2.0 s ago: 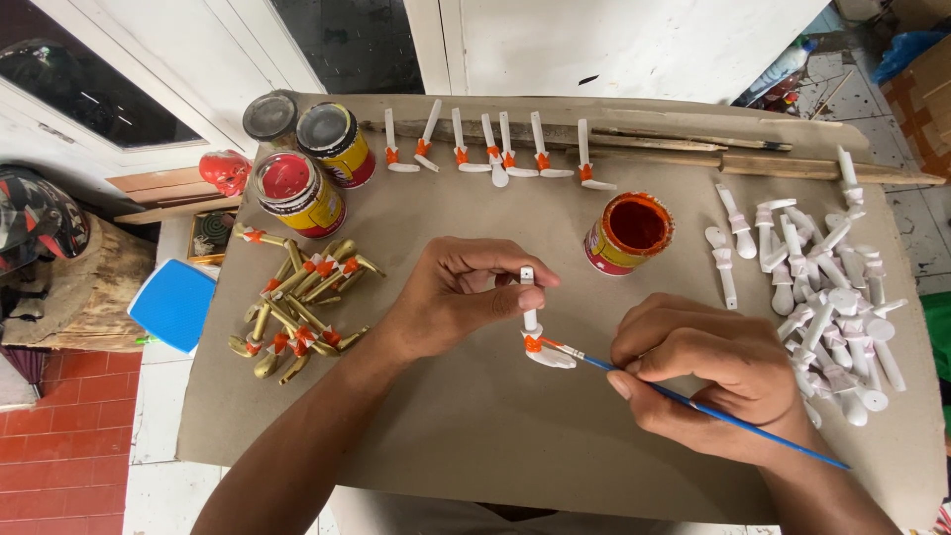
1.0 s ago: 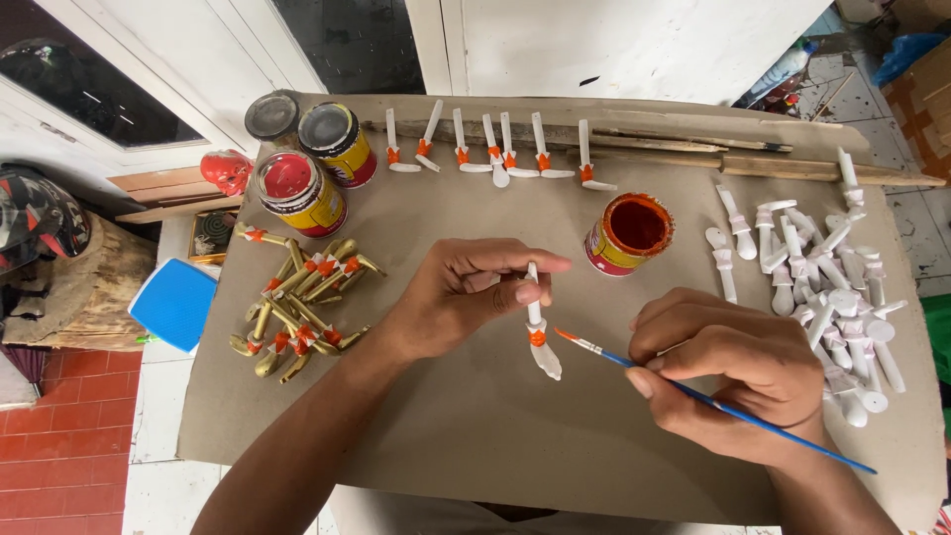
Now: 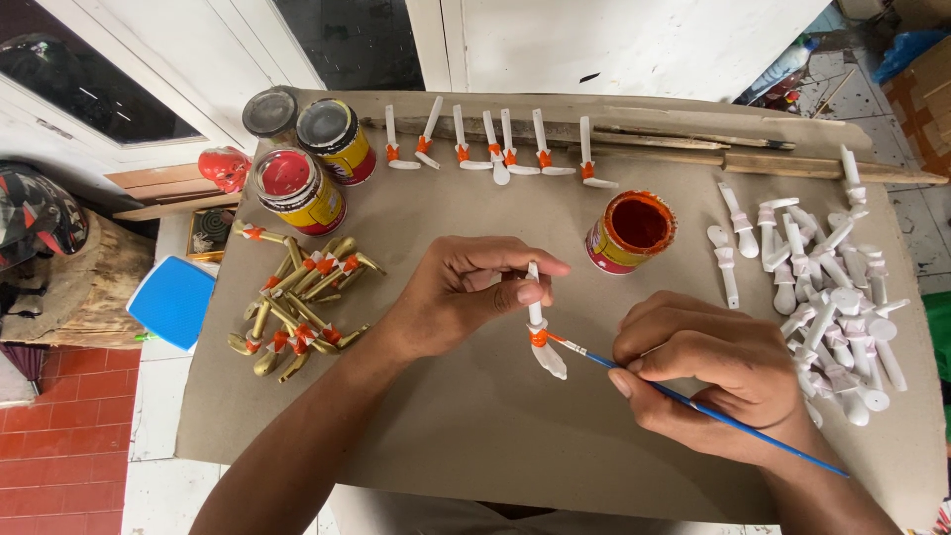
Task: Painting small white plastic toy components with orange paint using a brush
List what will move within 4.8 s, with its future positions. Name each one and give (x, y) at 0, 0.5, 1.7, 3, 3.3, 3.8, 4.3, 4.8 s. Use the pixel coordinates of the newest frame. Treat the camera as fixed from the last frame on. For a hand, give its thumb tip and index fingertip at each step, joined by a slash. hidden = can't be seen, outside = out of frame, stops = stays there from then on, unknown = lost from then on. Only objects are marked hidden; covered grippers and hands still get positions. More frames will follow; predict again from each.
blue-handled paintbrush: (694, 406) (696, 406) (706, 408) (702, 408) (707, 407) (705, 405) (705, 405) (720, 406)
right hand: (609, 375)/(649, 381) (609, 375)/(653, 381) (618, 379)/(659, 385) (614, 377)/(654, 387) (619, 375)/(661, 385) (618, 372)/(659, 382) (617, 375)/(657, 382) (632, 375)/(671, 381)

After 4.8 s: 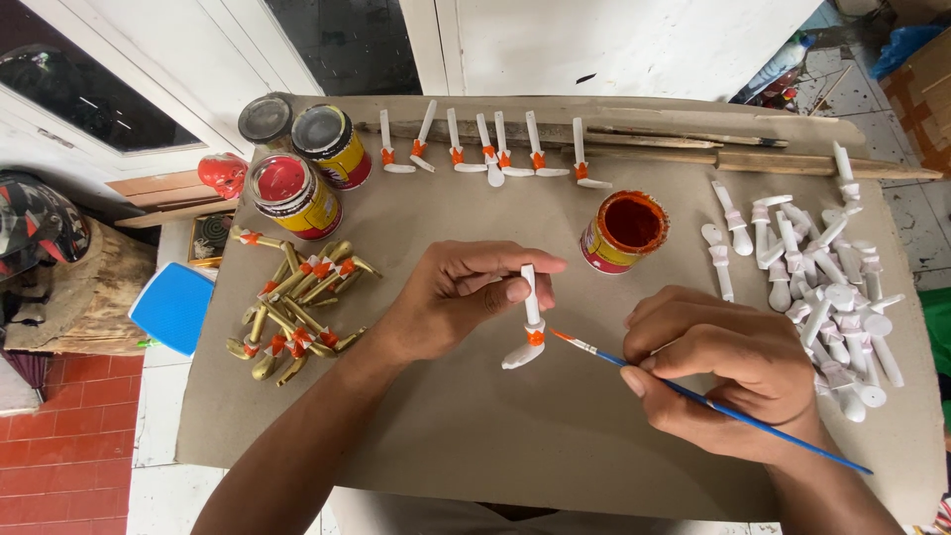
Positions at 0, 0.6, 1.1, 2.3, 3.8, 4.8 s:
blue-handled paintbrush: (709, 403) (690, 407) (689, 405) (692, 406) (702, 409) (695, 404)

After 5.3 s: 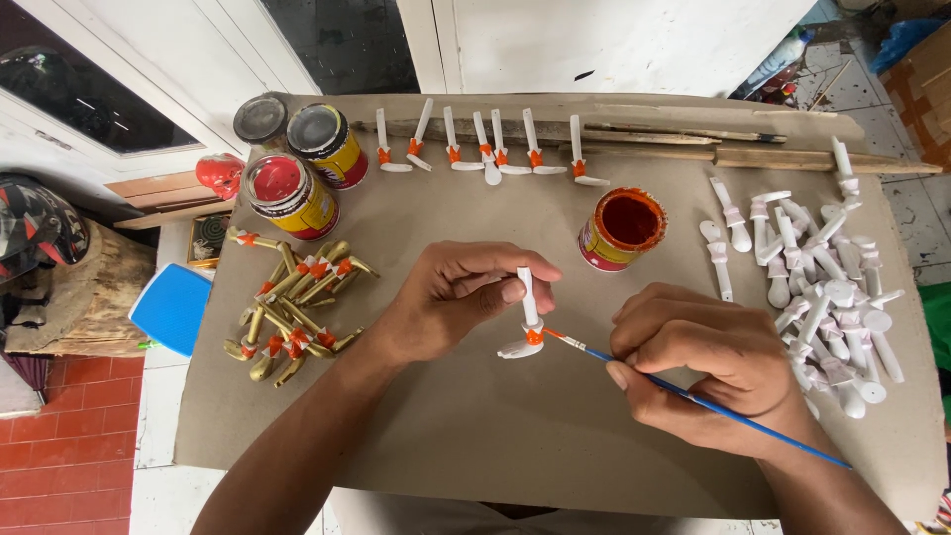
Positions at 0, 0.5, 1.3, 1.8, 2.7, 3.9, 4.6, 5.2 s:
blue-handled paintbrush: (694, 398) (694, 402) (702, 403) (699, 398) (727, 385) (673, 412) stops
left hand: (524, 284)/(554, 279) (524, 288)/(555, 280) (526, 289)/(553, 282) (526, 288)/(552, 285) (527, 292)/(547, 280) (538, 297)/(509, 283) stops
right hand: (605, 365)/(649, 374) (605, 374)/(647, 383) (611, 372)/(655, 382) (608, 367)/(651, 380) (638, 355)/(674, 359) (591, 380)/(628, 386) stops

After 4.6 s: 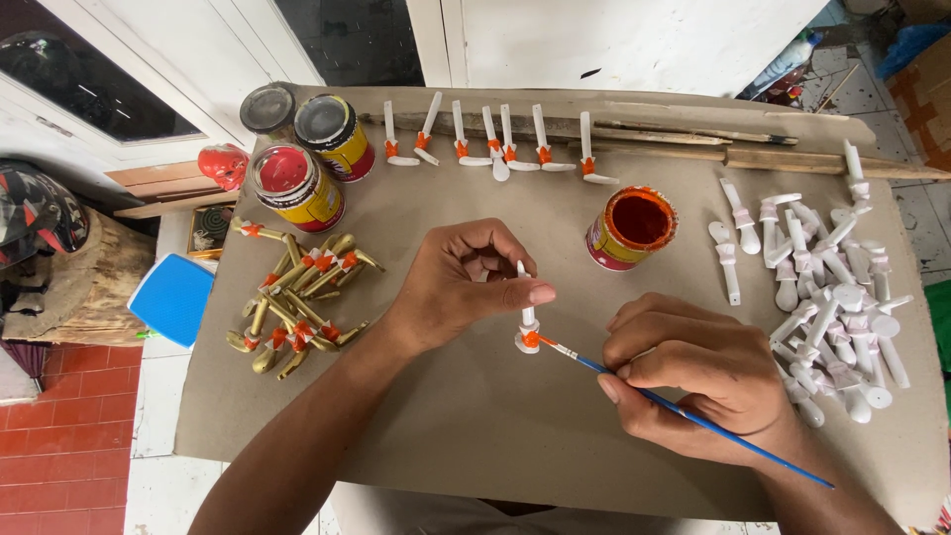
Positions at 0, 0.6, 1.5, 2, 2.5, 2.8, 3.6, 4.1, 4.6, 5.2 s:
blue-handled paintbrush: (682, 412) (684, 413) (683, 412) (682, 413) (683, 411) (680, 412) (687, 414) (693, 412) (809, 341) (762, 408)
white toy leg with orange band: (529, 324) (529, 324) (529, 324) (528, 325) (530, 325) (528, 325) (524, 324) (532, 334) (537, 291) (536, 156)
left hand: (548, 294)/(516, 281) (548, 294)/(519, 281) (550, 293)/(518, 283) (550, 295)/(518, 281) (550, 293)/(518, 283) (550, 295)/(517, 283) (553, 292)/(530, 283) (552, 295)/(489, 292) (541, 257)/(508, 263) (522, 158)/(516, 138)
right hand: (597, 378)/(635, 384) (604, 380)/(638, 386) (600, 381)/(636, 388) (599, 383)/(634, 386) (602, 378)/(637, 384) (597, 383)/(632, 385) (605, 387)/(640, 390) (612, 389)/(649, 388) (727, 297)/(769, 302) (722, 365)/(723, 369)

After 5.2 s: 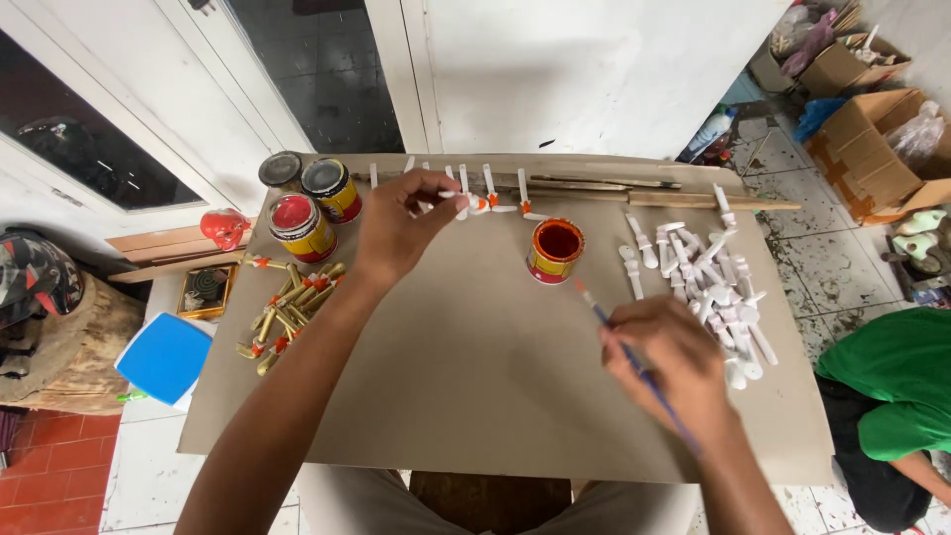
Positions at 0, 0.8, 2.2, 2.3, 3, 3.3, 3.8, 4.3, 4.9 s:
blue-handled paintbrush: (636, 366) (649, 381) (616, 266) (633, 259) (625, 261) stops
white toy leg with orange band: (471, 201) (514, 172) (527, 204) (531, 203) (539, 206) stops
left hand: (461, 203)/(455, 189) (518, 146)/(500, 151) (538, 186)/(525, 172) (543, 187)/(532, 172) (553, 182)/(538, 173) (550, 182)/(539, 175) (525, 177)/(530, 172) (511, 174)/(517, 169) (538, 184)/(540, 176)
right hand: (606, 337)/(610, 342) (620, 348)/(632, 346) (546, 295)/(611, 217) (563, 287)/(634, 211) (566, 289)/(621, 221) stops

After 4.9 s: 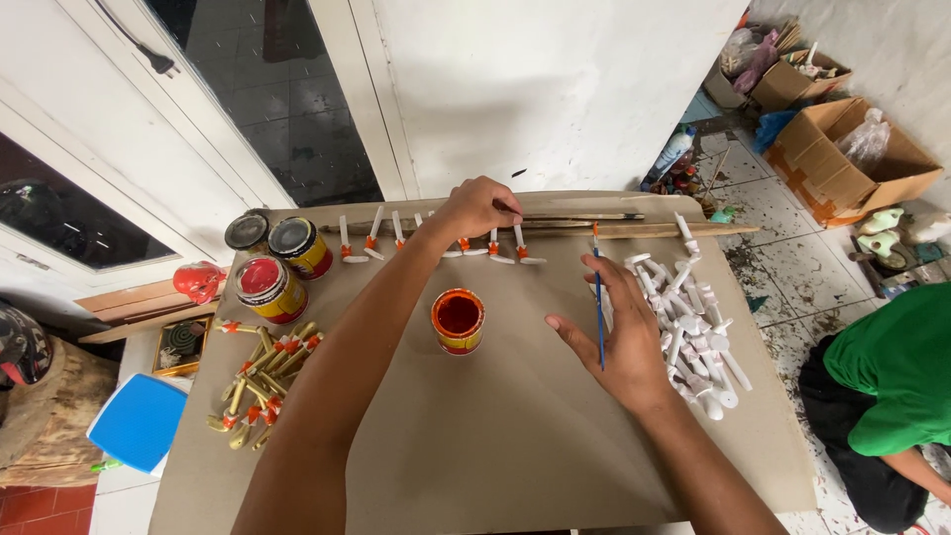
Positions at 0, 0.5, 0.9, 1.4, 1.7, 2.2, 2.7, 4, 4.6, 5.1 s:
blue-handled paintbrush: (599, 296) (664, 296) (741, 292) (757, 291) (760, 290) (756, 289) (765, 289) (497, 258) (506, 287) (516, 283)
open can of orange paint: (458, 321) (458, 321) (458, 321) (458, 321) (458, 321) (458, 321) (458, 321) (446, 329) (478, 325) (482, 331)
unpainted white toy leg: hidden hidden hidden hidden hidden hidden (623, 258) (433, 260) (385, 297) (405, 298)
left hand: (520, 221)/(522, 214) (527, 216)/(530, 203) (596, 285)/(609, 280) (635, 280)/(647, 278) (617, 263)/(626, 254) (626, 267)/(621, 267) (628, 244)/(629, 238) (409, 274)/(408, 269) (400, 268)/(427, 274) (407, 291)/(431, 261)
right hand: (553, 317)/(588, 258) (634, 283)/(654, 243) (725, 265)/(721, 248) (737, 268)/(732, 253) (739, 267)/(732, 253) (737, 268)/(730, 253) (747, 262)/(733, 255) (460, 335)/(473, 223) (485, 354)/(483, 250) (502, 373)/(494, 244)

